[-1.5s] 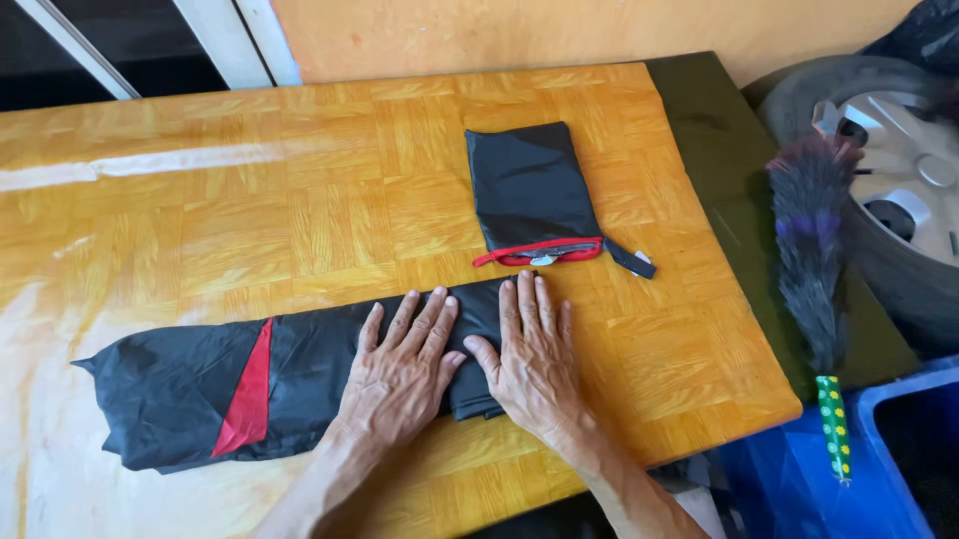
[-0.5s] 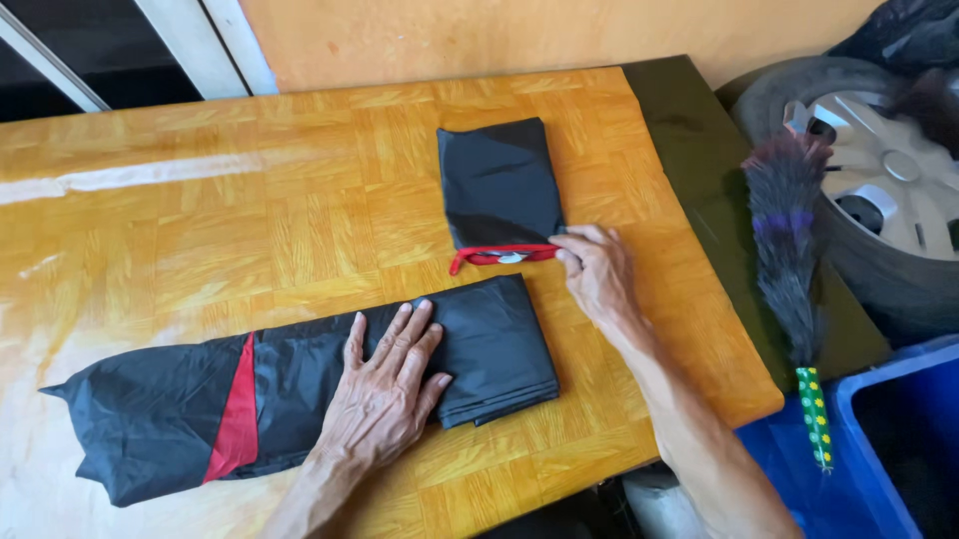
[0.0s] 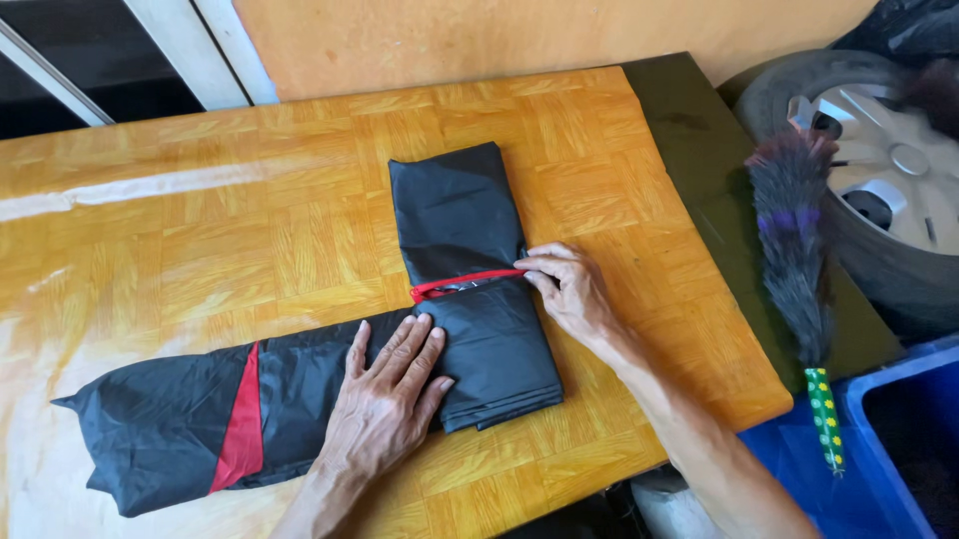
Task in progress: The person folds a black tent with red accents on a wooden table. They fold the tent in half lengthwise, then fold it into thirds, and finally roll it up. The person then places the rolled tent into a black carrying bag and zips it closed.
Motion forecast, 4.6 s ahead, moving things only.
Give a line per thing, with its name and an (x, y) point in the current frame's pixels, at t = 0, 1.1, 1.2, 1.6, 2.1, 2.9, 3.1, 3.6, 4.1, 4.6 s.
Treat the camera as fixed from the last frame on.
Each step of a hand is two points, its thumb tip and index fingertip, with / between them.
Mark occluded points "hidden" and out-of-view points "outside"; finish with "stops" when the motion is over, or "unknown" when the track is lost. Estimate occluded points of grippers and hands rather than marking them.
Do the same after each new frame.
black tent fabric with red accent: (312, 397) (305, 399) (300, 399) (302, 400) (302, 402) (327, 396) (334, 391) (332, 392) (333, 390) (382, 382)
small black bag with red zipper: (457, 220) (444, 204) stops
left hand: (449, 380)/(442, 332) (444, 383)/(436, 333) (444, 382)/(436, 332) (447, 383)/(439, 327) (456, 388)/(432, 317) (398, 385)/(358, 346) (328, 447)/(276, 441) (252, 449)/(241, 478) (269, 396)/(224, 407) (304, 427)/(303, 418)
right hand: (529, 273)/(516, 265) (445, 338)/(439, 309) (444, 339)/(437, 309) (447, 342)/(437, 306) (433, 366)/(430, 307) stops

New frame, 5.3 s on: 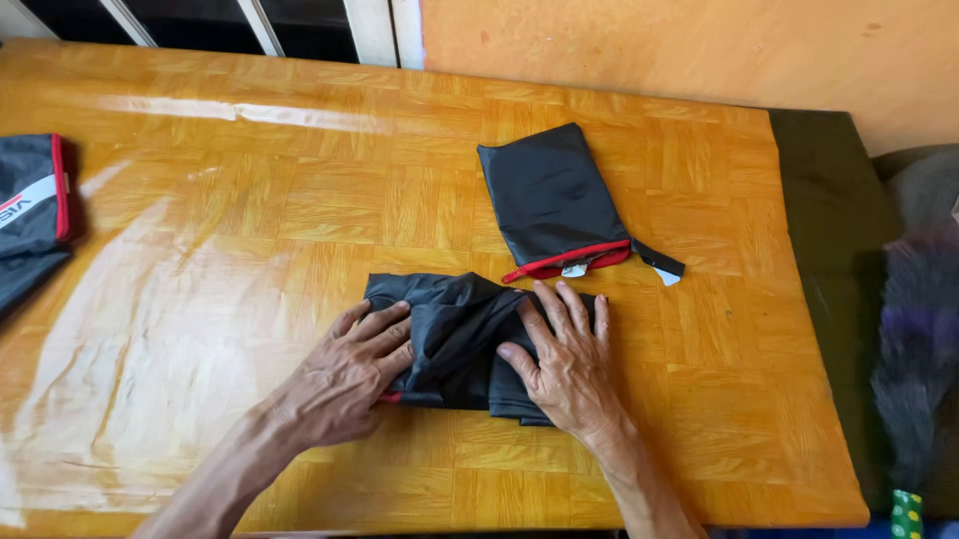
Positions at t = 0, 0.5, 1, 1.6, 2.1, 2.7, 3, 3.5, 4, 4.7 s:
left hand: (378, 400)/(421, 349) (482, 372)/(478, 324) (487, 372)/(497, 302) (486, 375)/(494, 311) (479, 382)/(513, 314) (475, 386)/(518, 324) (477, 383)/(516, 328) (484, 385)/(517, 305) (491, 363)/(507, 291) (482, 391)/(529, 307)
right hand: (500, 349)/(520, 306) (499, 347)/(515, 297) (500, 346)/(514, 294) (502, 344)/(517, 290) (507, 344)/(521, 289) (508, 342)/(522, 285) (507, 339)/(523, 284) (514, 338)/(528, 283) (507, 341)/(521, 286) (511, 331)/(514, 288)

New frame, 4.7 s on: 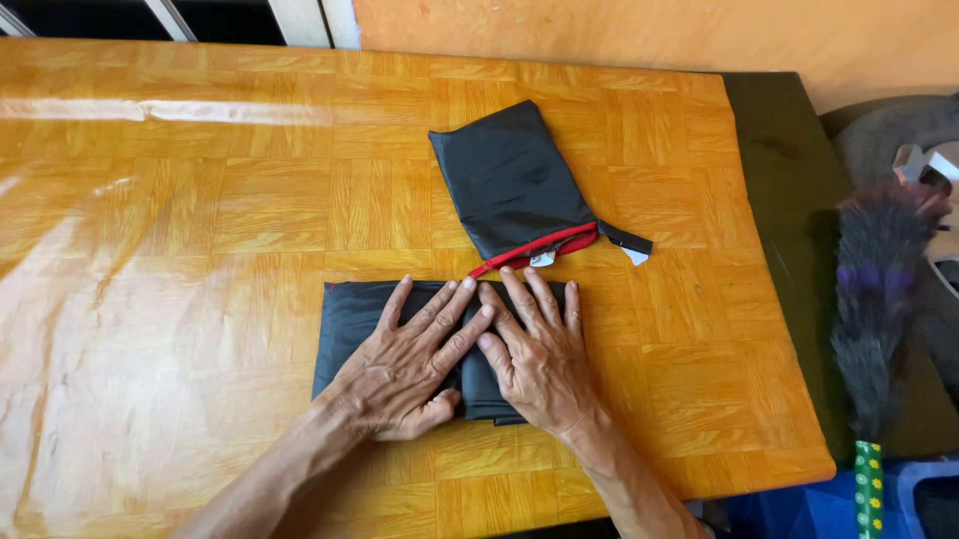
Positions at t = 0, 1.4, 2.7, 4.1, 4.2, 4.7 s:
black tent fabric with red accent: (447, 352) (453, 356) (504, 362) (518, 420) (517, 424) (520, 408)
left hand: (456, 401)/(497, 308) (484, 408)/(480, 304) (470, 318)/(488, 286) (536, 320)/(525, 294) (517, 330)/(535, 298) (542, 434)/(536, 317)
right hand: (480, 335)/(479, 288) (455, 364)/(478, 292) (482, 366)/(486, 296) (545, 403)/(563, 383) (546, 413)/(558, 386) (550, 381)/(562, 352)

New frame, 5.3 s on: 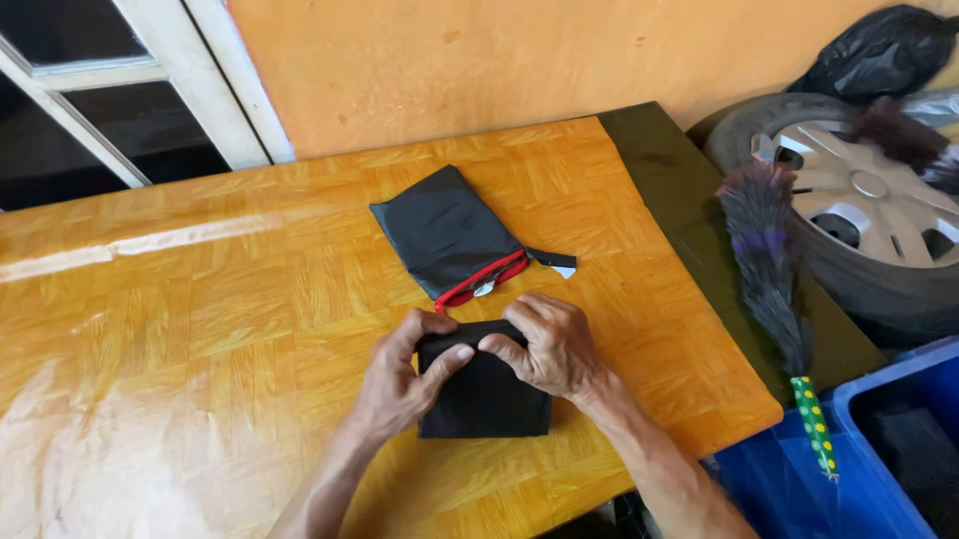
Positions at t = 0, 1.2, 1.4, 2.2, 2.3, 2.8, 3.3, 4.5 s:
black tent fabric with red accent: (484, 383) (489, 352) (483, 346) (471, 329) (474, 331) (454, 319) (447, 313) (382, 286)
left hand: (467, 357)/(454, 330) (479, 388)/(457, 336) (475, 377)/(452, 337) (441, 332)/(433, 287) (443, 329)/(436, 282) (402, 308)/(397, 278) (396, 309)/(386, 284) (335, 309)/(316, 289)
right hand: (483, 344)/(509, 329) (508, 373)/(527, 321) (523, 355)/(519, 304) (494, 313)/(486, 296) (495, 308)/(486, 294) (535, 279)/(507, 246) (499, 322)/(491, 258) (383, 406)/(400, 369)

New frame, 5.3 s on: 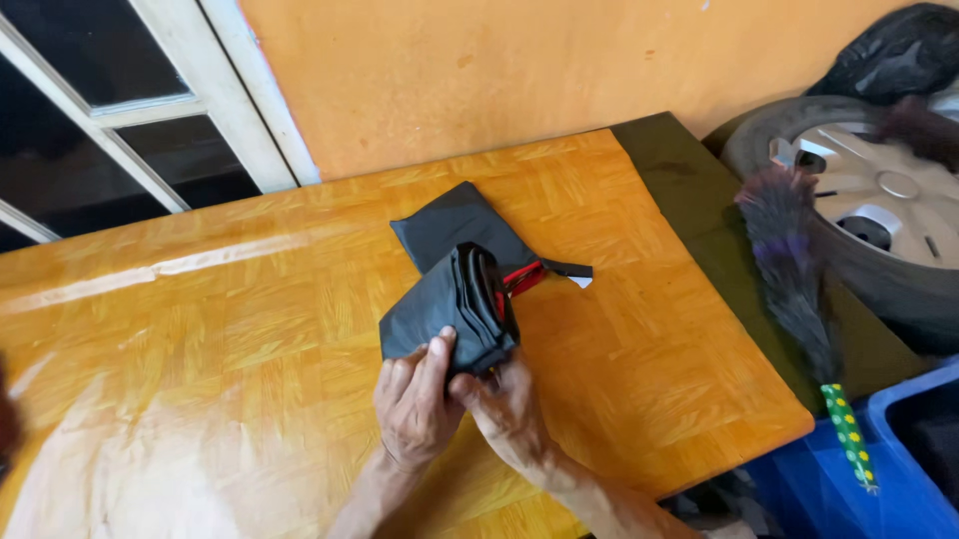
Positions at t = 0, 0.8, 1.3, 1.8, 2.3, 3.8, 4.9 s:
black tent fabric with red accent: (450, 314) (470, 366) (463, 380) (456, 384) (459, 386) (497, 418) (504, 393)
left hand: (461, 378)/(437, 346) (453, 336)/(415, 283) (439, 326)/(377, 292) (520, 389)/(463, 330) (518, 393)/(458, 324) (464, 424)/(474, 344) (464, 350)/(464, 320)
right hand: (458, 384)/(456, 336) (515, 316)/(524, 286) (487, 320)/(506, 297) (480, 331)/(494, 323) (475, 360)/(510, 328) (473, 444)/(511, 367) (479, 353)/(513, 295)

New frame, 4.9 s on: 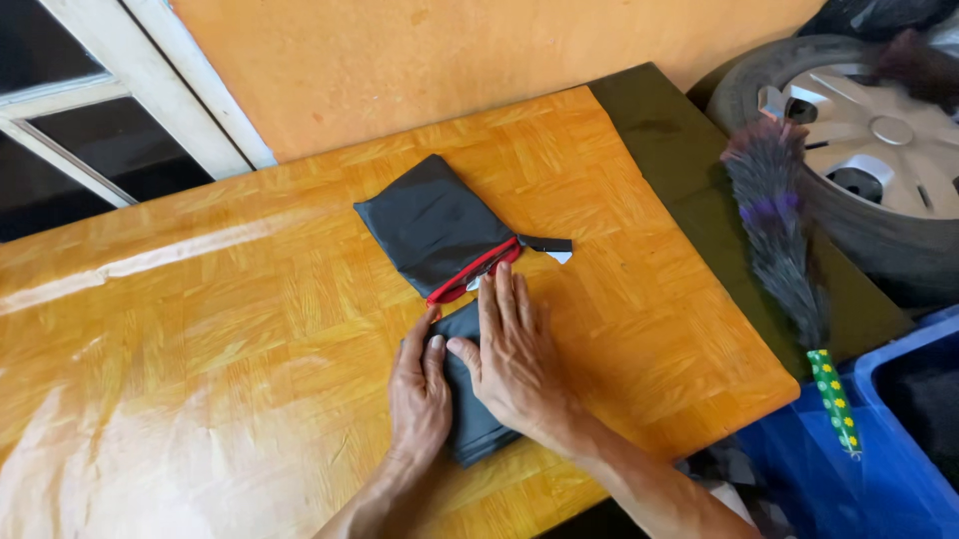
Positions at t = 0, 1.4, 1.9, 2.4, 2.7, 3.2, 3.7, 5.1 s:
black tent fabric with red accent: (479, 382) (498, 398) (492, 378) (472, 298) (449, 295) (481, 286) (546, 281) (544, 291)
small black bag with red zipper: (436, 228) (436, 228) (436, 228) (436, 228) (436, 228) (436, 228) (432, 215) (407, 190)
left hand: (435, 340)/(434, 308) (519, 367)/(475, 337) (487, 316)/(457, 266) (483, 342)/(399, 262) (458, 300)/(398, 239) (494, 280)/(446, 255) (460, 251)/(451, 232) (486, 244)/(511, 226)
right hand: (451, 342)/(484, 278) (515, 391)/(510, 351) (504, 309)/(519, 313) (556, 290)/(543, 234) (512, 229)/(499, 244) (494, 216)/(513, 237) (522, 228)/(545, 234) (521, 267)/(527, 221)

